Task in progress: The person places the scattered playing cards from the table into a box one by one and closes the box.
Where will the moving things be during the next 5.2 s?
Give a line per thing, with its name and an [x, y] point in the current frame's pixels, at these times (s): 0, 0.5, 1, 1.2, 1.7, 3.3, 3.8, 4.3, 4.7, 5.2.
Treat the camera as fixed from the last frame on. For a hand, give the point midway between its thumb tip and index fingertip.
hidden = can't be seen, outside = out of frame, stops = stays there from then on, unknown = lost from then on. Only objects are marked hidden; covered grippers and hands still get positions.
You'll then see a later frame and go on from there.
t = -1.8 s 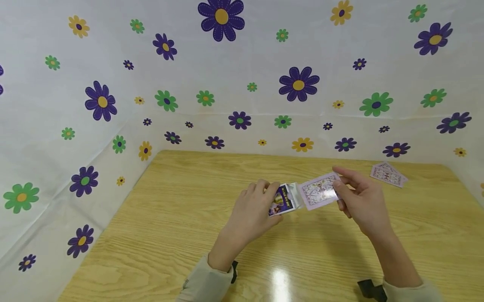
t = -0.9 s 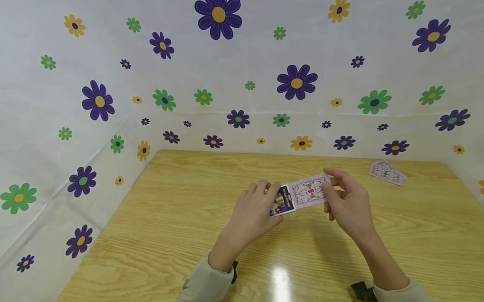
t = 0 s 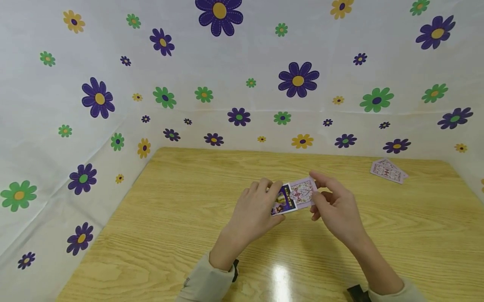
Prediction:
purple playing card box: [280, 200] [280, 200] [280, 198] [280, 199] [280, 198] [267, 189] stops
pink-backed playing card: [387, 172] [387, 172] [387, 172] [387, 172] [387, 172] [372, 182] [371, 187] [371, 192] [366, 199] [368, 198]
left hand: [274, 197] [273, 196] [273, 196] [272, 196] [272, 196] [260, 188] stops
right hand: [299, 181] [292, 188] [287, 191] [285, 193] [280, 195] [359, 189] unknown

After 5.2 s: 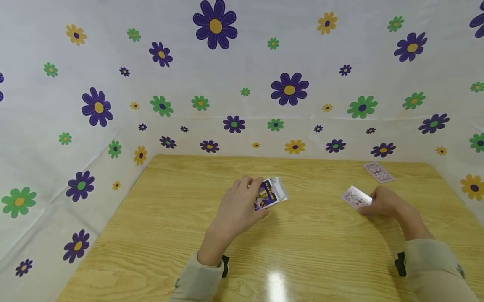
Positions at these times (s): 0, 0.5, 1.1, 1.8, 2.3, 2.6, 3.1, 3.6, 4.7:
purple playing card box: [264, 195] [264, 196] [266, 196] [269, 198] [269, 199] [271, 200] stops
pink-backed playing card: [358, 199] [351, 192] [343, 168] [312, 172] [301, 184] [300, 187] [303, 184] [298, 192] [289, 195]
left hand: [258, 193] [257, 194] [259, 194] [261, 195] [262, 196] [263, 197] stops
right hand: [350, 203] [343, 185] [337, 170] [313, 172] [302, 181] [301, 184] [303, 181] [298, 189] [285, 189]

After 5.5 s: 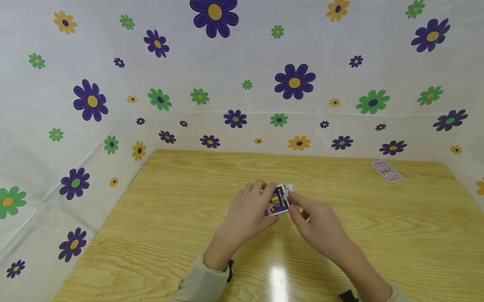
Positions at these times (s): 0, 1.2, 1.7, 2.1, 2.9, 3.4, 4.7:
pink-backed playing card: [387, 172] hidden hidden hidden [338, 190] [325, 175] [309, 187]

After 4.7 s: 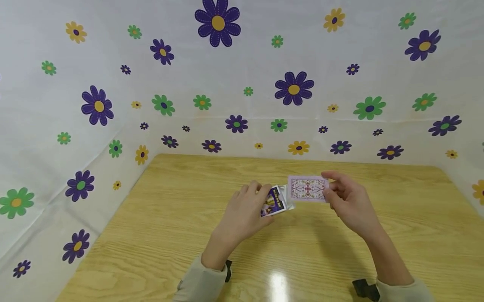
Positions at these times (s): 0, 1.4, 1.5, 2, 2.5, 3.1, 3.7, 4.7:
purple playing card box: [271, 202] [276, 204] [277, 205] [280, 205] [282, 195] [291, 206] stops
pink-backed playing card: [309, 189] [296, 198] [295, 199] [293, 199] hidden hidden hidden hidden
left hand: [264, 200] [269, 201] [271, 202] [272, 201] [272, 194] [275, 188] stops
right hand: [310, 180] [296, 189] [293, 190] [285, 196] [286, 197] [291, 189] [294, 184] [291, 188]

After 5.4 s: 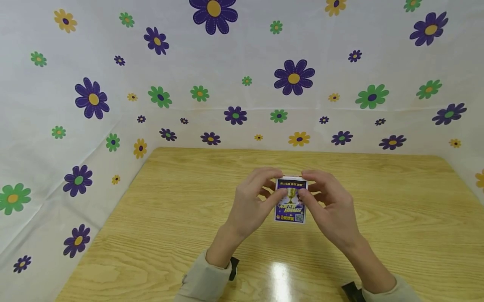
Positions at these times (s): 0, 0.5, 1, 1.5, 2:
purple playing card box: [290, 200] [288, 197] [293, 191] [300, 180] [299, 179]
left hand: [275, 183] [272, 178] [275, 174] [279, 168] [280, 173]
right hand: [290, 182] [288, 182] [295, 175] [297, 171] [297, 171]

